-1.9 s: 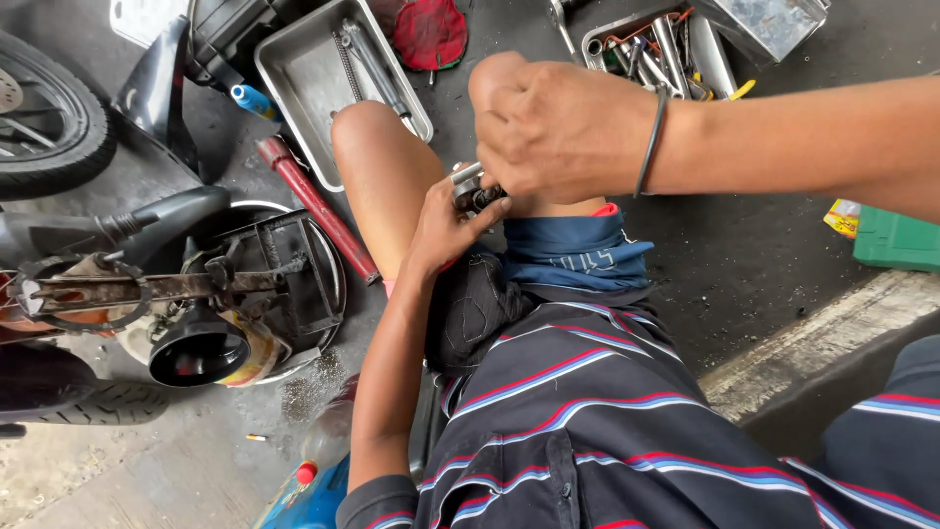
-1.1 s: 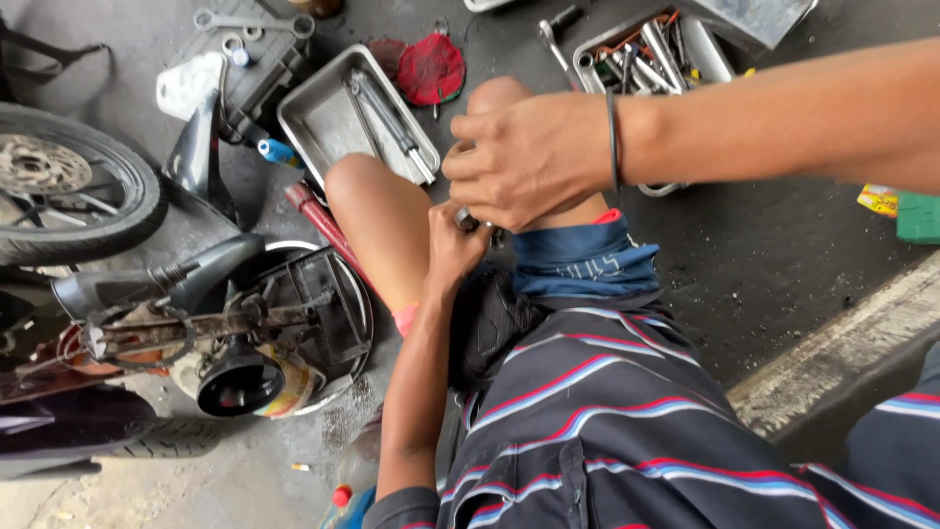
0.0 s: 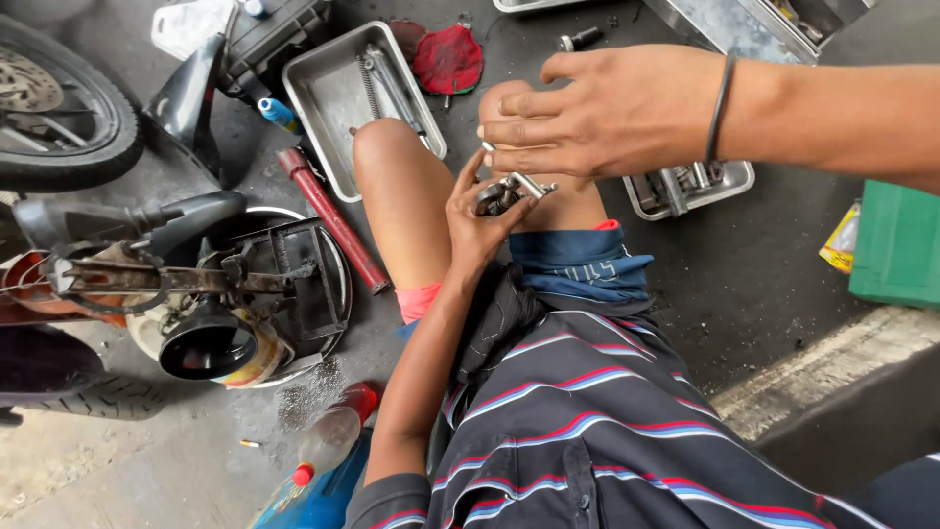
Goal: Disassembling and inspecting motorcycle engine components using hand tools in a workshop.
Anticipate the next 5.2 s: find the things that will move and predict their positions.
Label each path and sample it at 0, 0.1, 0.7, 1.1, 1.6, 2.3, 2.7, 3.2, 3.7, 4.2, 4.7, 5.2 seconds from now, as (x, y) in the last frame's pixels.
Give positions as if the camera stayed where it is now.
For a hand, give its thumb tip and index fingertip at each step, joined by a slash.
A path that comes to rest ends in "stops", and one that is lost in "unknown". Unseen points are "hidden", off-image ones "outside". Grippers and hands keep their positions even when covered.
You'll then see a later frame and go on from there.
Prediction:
fork tube with T-handle clamp tool: (499, 194) (496, 196) (481, 197) (488, 200) (488, 201) (499, 183) (493, 195) (489, 186) (487, 168) (494, 182) (486, 194) (485, 197)
left hand: (532, 198)/(513, 178) (529, 196)/(507, 178) (504, 199)/(483, 198) (512, 196)/(484, 193) (516, 192)/(487, 193) (521, 179)/(488, 177) (530, 192)/(500, 184) (529, 198)/(485, 176) (518, 173)/(472, 150) (534, 192)/(484, 170) (525, 209)/(483, 186) (529, 208)/(479, 191)
right hand: (560, 147)/(487, 159) (524, 164)/(482, 160) (498, 174)/(508, 162) (490, 176)/(543, 155) (500, 168)/(527, 153) (498, 140)/(559, 127) (550, 152)/(501, 171) (494, 190)/(521, 145) (445, 133)/(506, 111) (484, 165)/(505, 128) (500, 194)/(454, 148) (491, 185)/(461, 154)

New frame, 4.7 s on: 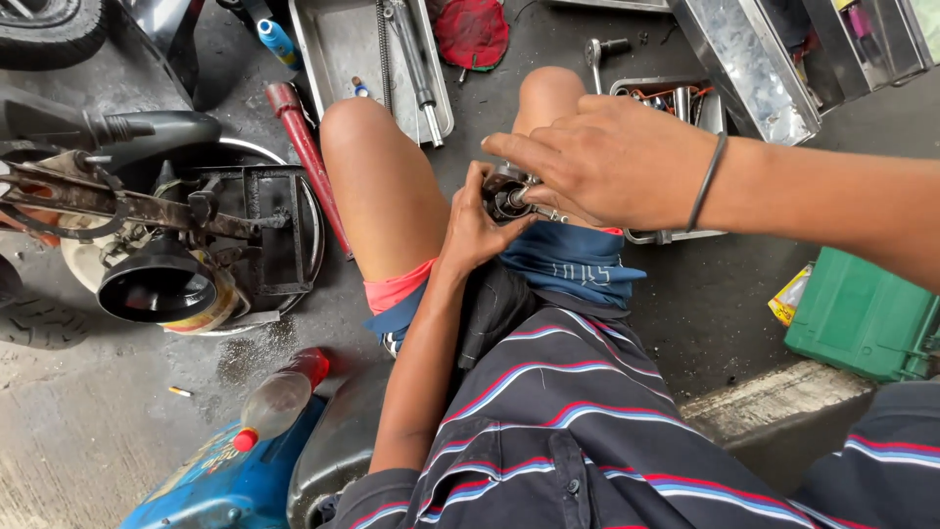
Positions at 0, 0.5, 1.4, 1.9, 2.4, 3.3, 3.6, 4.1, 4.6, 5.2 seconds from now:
fork tube with T-handle clamp tool: (508, 194) (505, 196) (510, 228) (505, 216) (490, 170) (497, 188) (490, 203) (491, 167) (515, 176) (511, 175)
left hand: (539, 216)/(501, 183) (541, 215)/(494, 186) (536, 264)/(523, 201) (536, 250)/(513, 187) (515, 186)/(472, 158) (511, 206)/(503, 187) (510, 234)/(503, 221) (504, 184)/(502, 150) (516, 208)/(525, 179) (513, 207)/(508, 186)
right hand: (528, 201)/(493, 141) (521, 190)/(497, 149) (574, 260)/(558, 223) (553, 258)/(564, 200) (565, 110)/(527, 70) (479, 133)/(524, 146) (518, 229)/(522, 206) (495, 130)/(501, 102) (583, 149)/(516, 160) (579, 161)/(557, 182)

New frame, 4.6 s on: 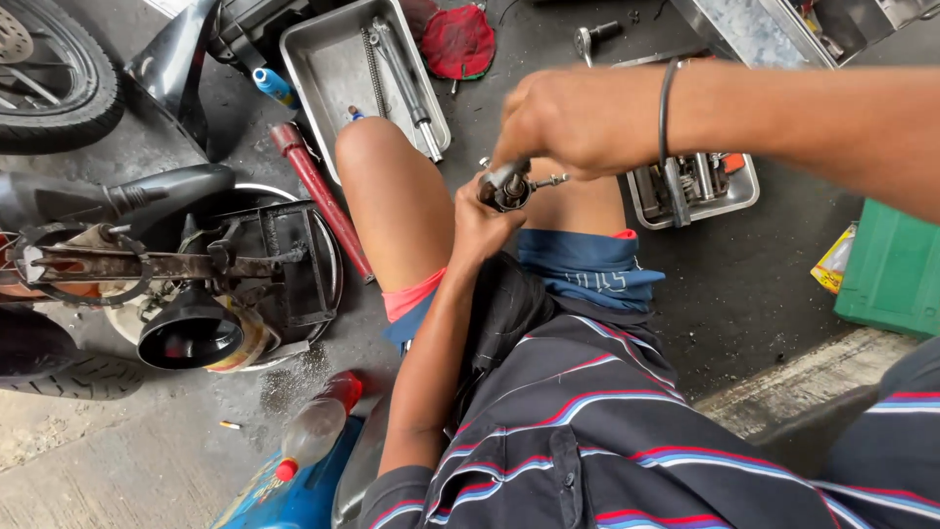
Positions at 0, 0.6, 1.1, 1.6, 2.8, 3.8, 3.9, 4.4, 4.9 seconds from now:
fork tube with T-handle clamp tool: (505, 187) (500, 186) (503, 181) (491, 196) (516, 245) (466, 238) (460, 228) (468, 231) (469, 226)
left hand: (514, 215)/(520, 186) (512, 215)/(503, 195) (512, 214)/(512, 189) (510, 215)/(507, 179) (530, 258)/(515, 229) (482, 239)/(468, 218) (478, 233)/(464, 214) (487, 236)/(472, 208) (494, 229)/(471, 198)
right hand: (564, 153)/(497, 174) (559, 167)/(540, 191) (557, 132)/(538, 129) unknown

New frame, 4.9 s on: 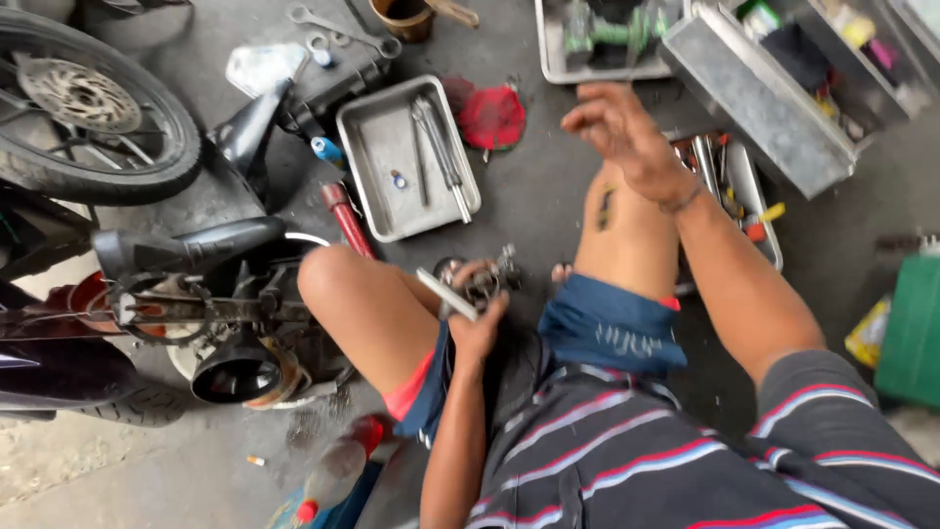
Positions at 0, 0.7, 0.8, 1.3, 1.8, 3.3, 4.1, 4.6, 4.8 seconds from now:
fork tube with T-handle clamp tool: (479, 288) (501, 277) (505, 274) (510, 276) (524, 280) (537, 271) (633, 310) (610, 289) (602, 282)
long thin screwdriver: (607, 191) (661, 304) (664, 340) (601, 320) (609, 315) (632, 346) (616, 326) (659, 365) (673, 370)
left hand: (502, 291)/(482, 263) (527, 285)/(495, 246) (529, 284)/(494, 246) (532, 287)/(511, 258) (546, 287)/(526, 259) (564, 281)/(552, 250) (640, 327)/(650, 303) unknown
right hand: (583, 126)/(571, 107) (666, 355)/(660, 324) (664, 358)/(649, 325) (658, 371)/(628, 329) (685, 367)/(628, 322) (667, 395)/(650, 362) (627, 347)/(616, 343) (725, 300)/(714, 297) (723, 341)/(715, 335)

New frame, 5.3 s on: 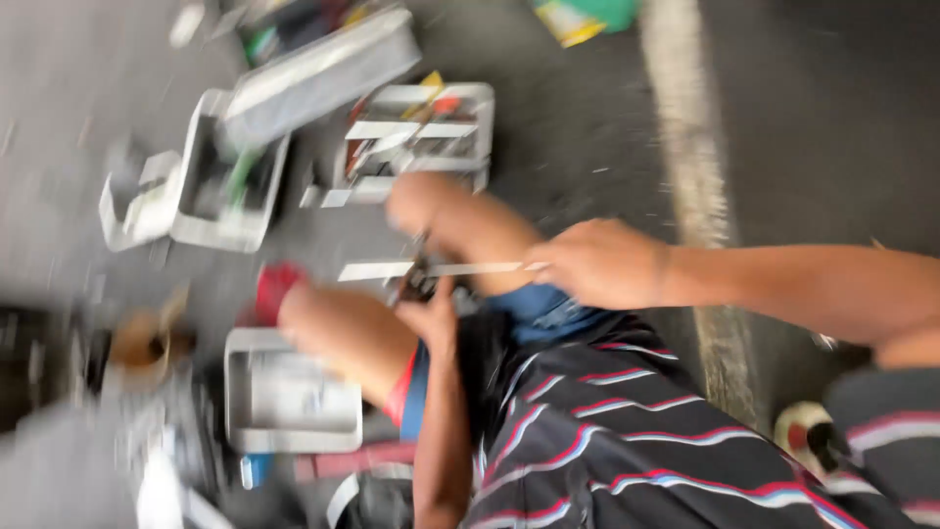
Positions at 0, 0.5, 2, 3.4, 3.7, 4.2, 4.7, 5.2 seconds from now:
fork tube with T-handle clamp tool: (419, 282) (426, 284) (411, 289) (428, 295) (413, 277) (430, 249) (430, 244) (451, 235)
long thin screwdriver: (499, 267) (496, 254) (491, 256) (485, 245) (489, 233) (444, 172) (434, 166) (454, 155)
left hand: (451, 271)/(421, 267) (449, 275)/(425, 267) (437, 290)/(414, 267) (446, 287)/(422, 268) (437, 278)/(409, 259) (457, 246)/(427, 228) (455, 242)/(416, 223) (425, 281)/(404, 265)
right hand: (541, 276)/(538, 275) (534, 250)/(520, 250) (548, 256)/(513, 246) (540, 227)/(511, 215) (548, 226)/(518, 218) (447, 241)/(456, 213) (427, 233)/(454, 216) (458, 215)/(460, 207)

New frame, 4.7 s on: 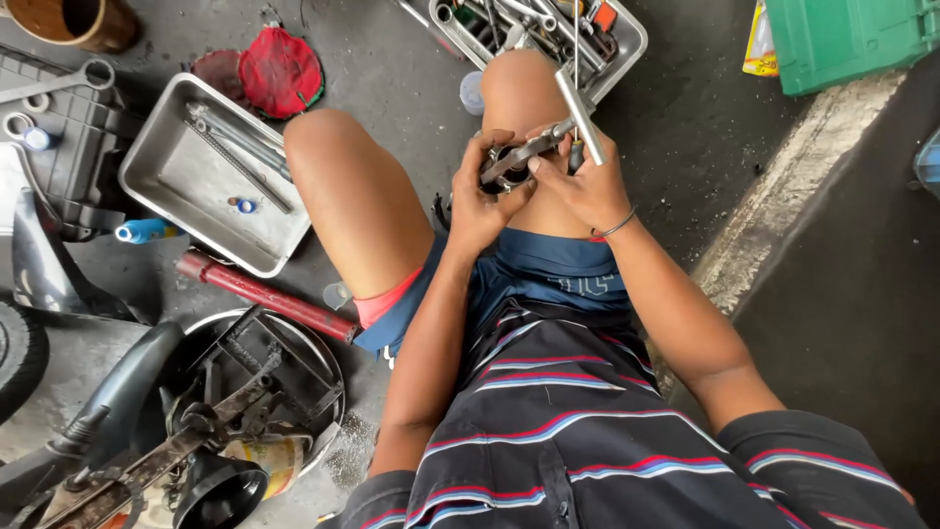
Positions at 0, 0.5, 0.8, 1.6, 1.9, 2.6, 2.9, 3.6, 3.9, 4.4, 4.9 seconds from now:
fork tube with T-handle clamp tool: (510, 165) (522, 164) (522, 161) (471, 145) (469, 160) (467, 168) (480, 148) (487, 141) (486, 144) (475, 155) (466, 149)
long thin screwdriver: (577, 81) (585, 80) (566, 52) (512, 75) (510, 86) (545, 118) (622, 150) (580, 172) (586, 168) (590, 158) (587, 151)
left hand: (536, 180)/(509, 132) (441, 186)/(430, 156) (425, 197)/(427, 192) (439, 348)/(435, 309) (438, 296)/(415, 256) (498, 186)/(465, 155) (502, 166)/(465, 127) (508, 157)/(468, 116) (507, 163)/(471, 120) (496, 174)/(474, 134) (490, 167)/(466, 132)
right hand: (516, 151)/(555, 152) (543, 149)/(552, 141) (531, 151)/(545, 150) (499, 134)/(516, 130) (498, 149)/(516, 143) (530, 159)/(533, 142) (650, 199)/(645, 180) (663, 200)/(620, 177) (672, 188)/(621, 167) (685, 157)/(630, 144) (697, 158)/(629, 142)

